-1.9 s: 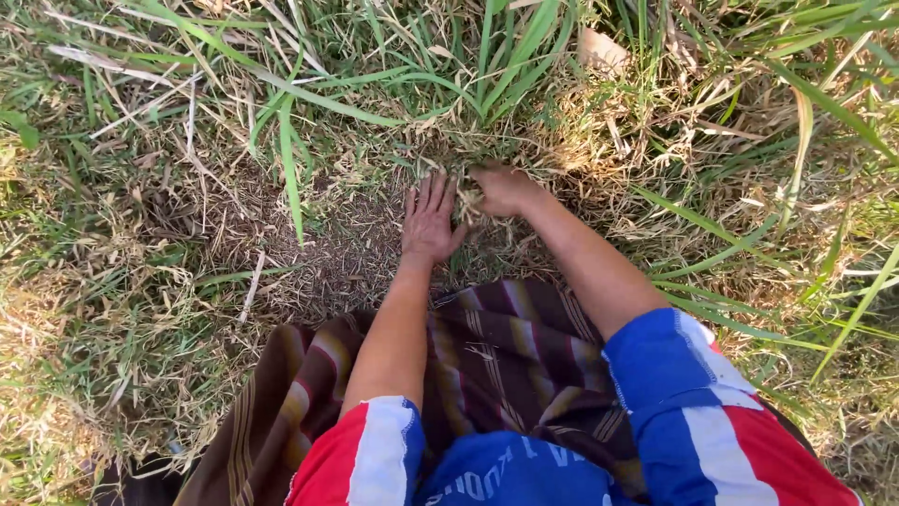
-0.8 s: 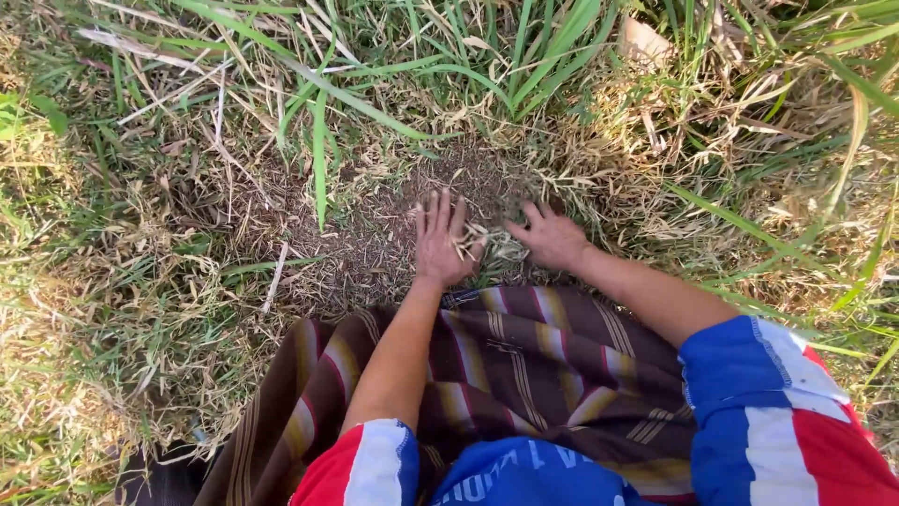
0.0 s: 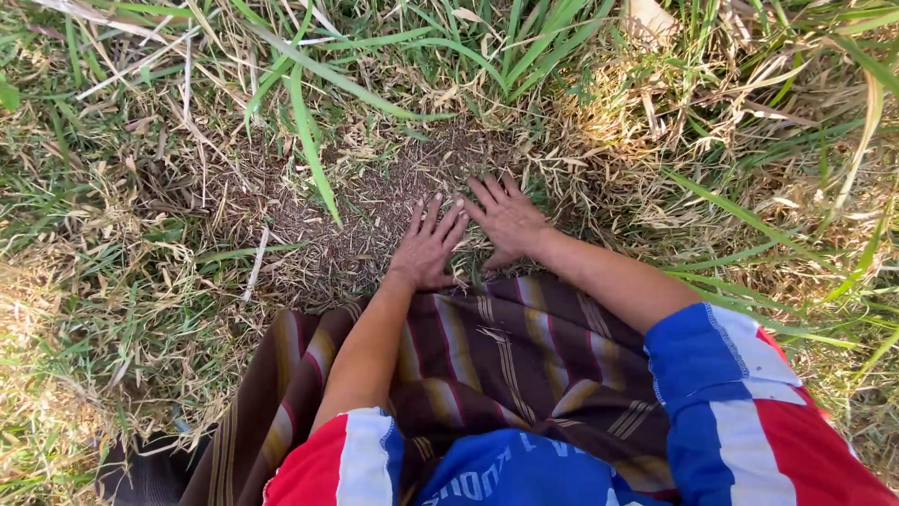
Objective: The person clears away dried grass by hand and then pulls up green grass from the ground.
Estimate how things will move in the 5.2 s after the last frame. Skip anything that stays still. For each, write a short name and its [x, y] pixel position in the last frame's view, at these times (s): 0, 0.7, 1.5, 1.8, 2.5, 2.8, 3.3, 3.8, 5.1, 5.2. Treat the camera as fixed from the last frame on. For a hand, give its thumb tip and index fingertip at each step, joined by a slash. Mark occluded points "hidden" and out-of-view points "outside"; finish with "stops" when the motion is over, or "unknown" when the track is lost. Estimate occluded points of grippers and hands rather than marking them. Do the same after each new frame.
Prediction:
bundle of dried grass: [471, 256] [378, 202] [295, 167] [332, 215] [141, 226] [2, 275] outside outside hidden hidden
left hand: [464, 286]/[462, 214] [352, 219]/[368, 196] [289, 232]/[288, 175] [325, 252]/[330, 215] [148, 248]/[76, 232] [37, 292]/outside outside [45, 344]/outside [326, 243]/[315, 200] [330, 207]/[313, 171]
right hand: [485, 273]/[465, 196] [413, 194]/[388, 172] [321, 219]/[300, 164] [355, 236]/[325, 197] [176, 227]/[158, 204] [59, 280]/[13, 237] [13, 326]/outside [23, 319]/outside [312, 131]/[277, 63] [319, 98]/[301, 23]

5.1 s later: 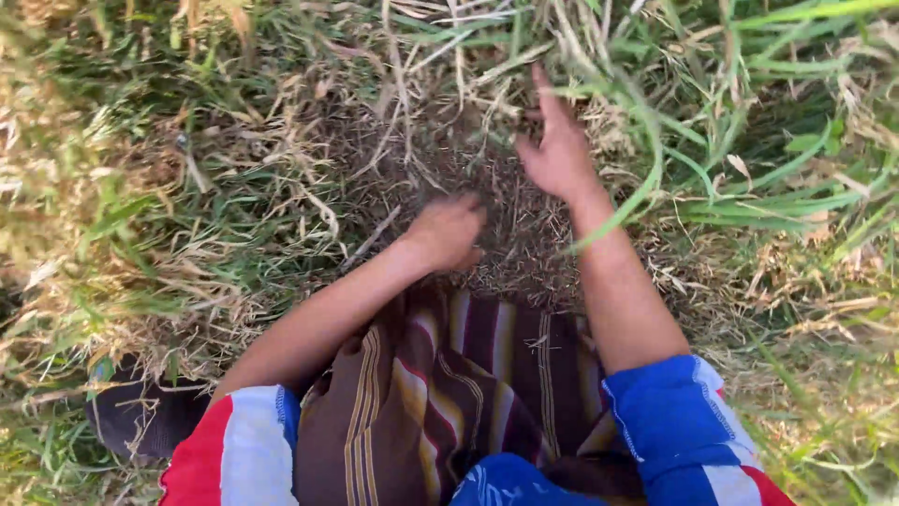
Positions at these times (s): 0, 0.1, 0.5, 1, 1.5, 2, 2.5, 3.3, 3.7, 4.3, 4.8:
left hand: [476, 256]/[482, 210] [494, 224]/[496, 182] [529, 184]/[531, 146] [520, 160]/[521, 129] [558, 203]/[586, 177] [549, 165]/[570, 159] [537, 192]/[548, 176] [523, 223]/[515, 221] [546, 205]/[570, 185] [532, 219]/[529, 215] [529, 250]/[527, 240]
right hand: [513, 144]/[532, 71] [547, 125]/[583, 55] [644, 131]/[639, 90] [535, 236]/[536, 221] [638, 137]/[649, 90] [566, 182]/[570, 174] [546, 190]/[550, 182] [556, 214]/[562, 207] [558, 190]/[562, 188] [540, 213]/[544, 198] [530, 234]/[547, 224]

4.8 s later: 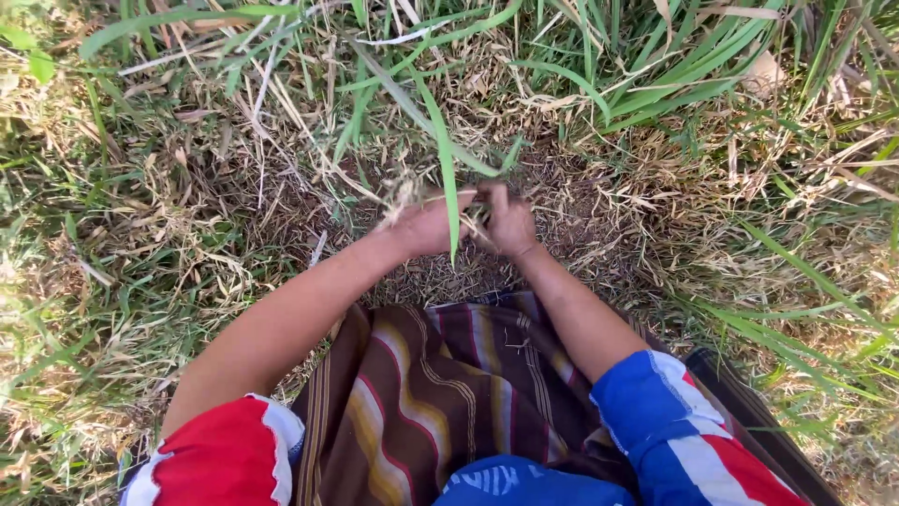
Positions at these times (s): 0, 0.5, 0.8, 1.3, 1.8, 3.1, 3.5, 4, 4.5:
left hand: [465, 225]/[463, 215] [436, 164]/[428, 136] [453, 185]/[452, 171] [469, 251]/[471, 240] [447, 172]/[438, 142] [415, 212]/[418, 190] [439, 174]/[432, 147] [449, 162]/[452, 150] [446, 247]/[448, 236]
right hand: [472, 208]/[485, 192] [474, 155]/[470, 137] [471, 176]/[464, 155] [485, 245]/[472, 227] [478, 155]/[478, 129] [480, 168]/[475, 144] [465, 152]/[470, 135] [472, 153]/[475, 144] [484, 236]/[476, 232]

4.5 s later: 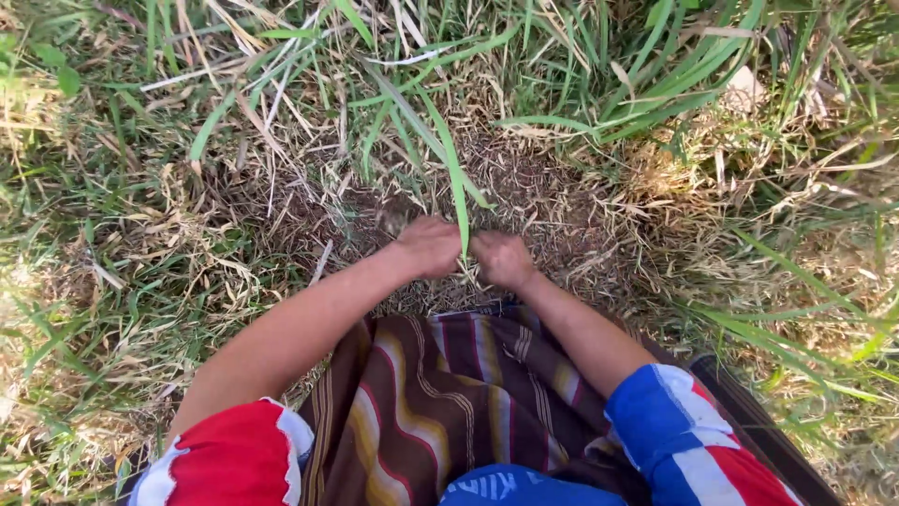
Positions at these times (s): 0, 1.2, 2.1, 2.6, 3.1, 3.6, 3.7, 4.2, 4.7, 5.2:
clump of mixed dry and green grass: hidden hidden hidden hidden [423, 241] [350, 238] [352, 235] [416, 210] [367, 211] [338, 222]
left hand: [449, 253]/[450, 242] [442, 207]/[442, 208] [405, 178]/[410, 156] [405, 206]/[428, 176] [403, 262]/[404, 255] [355, 270]/[340, 265] [347, 258]/[331, 246] [404, 267]/[405, 195] [346, 218]/[348, 213] [316, 229]/[308, 165]
right hand: [484, 243]/[477, 239] [464, 191]/[463, 177] [458, 152]/[467, 137] [451, 222]/[447, 220] [445, 249]/[424, 200] [388, 245]/[348, 200] [388, 246]/[375, 211] [432, 223]/[455, 214] [387, 250]/[343, 171] [368, 224]/[343, 191]

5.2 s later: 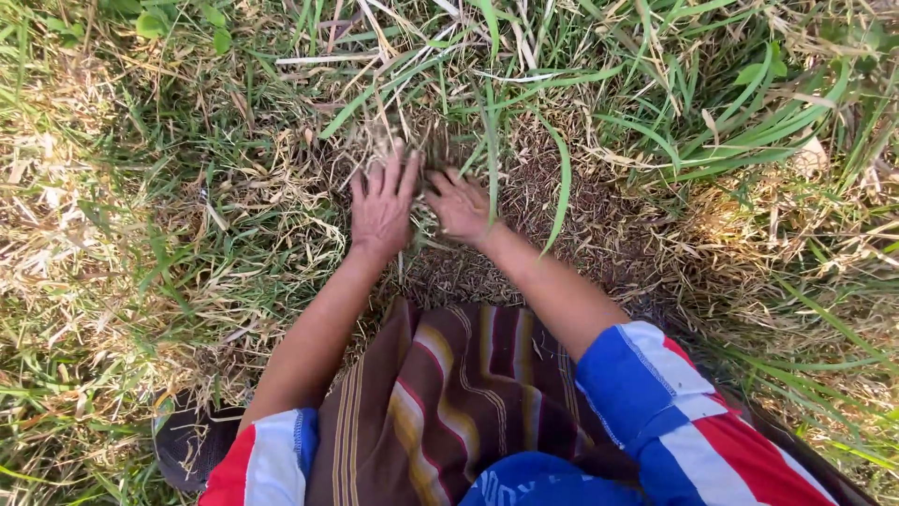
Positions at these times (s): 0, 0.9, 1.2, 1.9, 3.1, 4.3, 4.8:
clump of mixed dry and green grass: [419, 214] [486, 234] [500, 262] [500, 282] [379, 217] hidden hidden
left hand: [400, 215]/[412, 155] [483, 264]/[490, 198] [469, 250]/[496, 217] [483, 286]/[501, 241] [366, 222]/[357, 189] [467, 275]/[481, 241] [468, 238]/[477, 209]
right hand: [442, 221]/[425, 187] [492, 253]/[481, 176] [518, 267]/[511, 224] [523, 295]/[517, 250] [384, 219]/[383, 196] [519, 203]/[530, 208] [555, 99]/[549, 80]

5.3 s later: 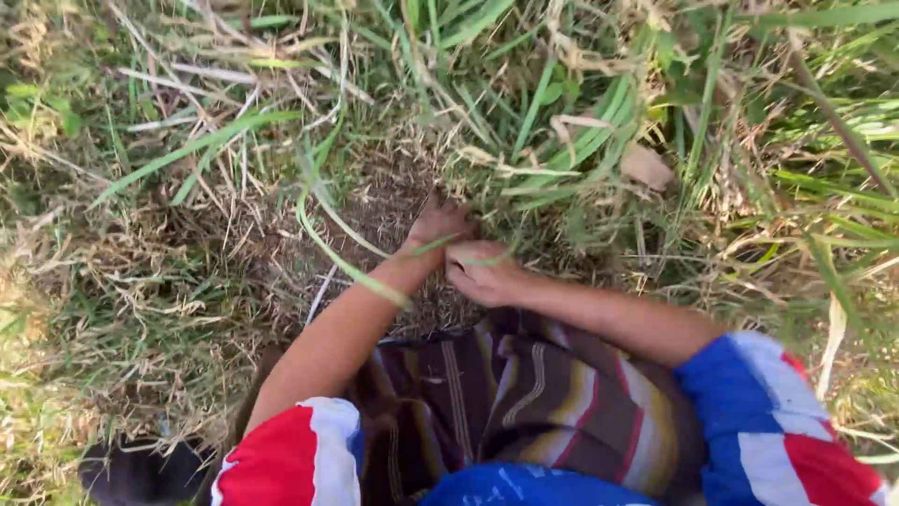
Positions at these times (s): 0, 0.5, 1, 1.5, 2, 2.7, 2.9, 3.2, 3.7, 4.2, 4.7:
left hand: [456, 246]/[467, 228] [518, 175]/[523, 108] [509, 207]/[471, 178] [422, 225]/[392, 237] [478, 206]/[466, 196] [455, 197]/[451, 209] [457, 199]/[452, 219] [467, 219]/[458, 229] [460, 225]/[456, 229] [446, 245]/[449, 251] [477, 233]/[483, 237]
right hand: [452, 269]/[455, 260] [524, 158]/[527, 141] [567, 125]/[555, 113] [576, 276]/[588, 280] [471, 262]/[474, 248] [482, 245]/[482, 227] [472, 242]/[480, 233] [471, 243]/[481, 242] [456, 249]/[466, 250] [453, 274]/[461, 278] [487, 223]/[498, 223]

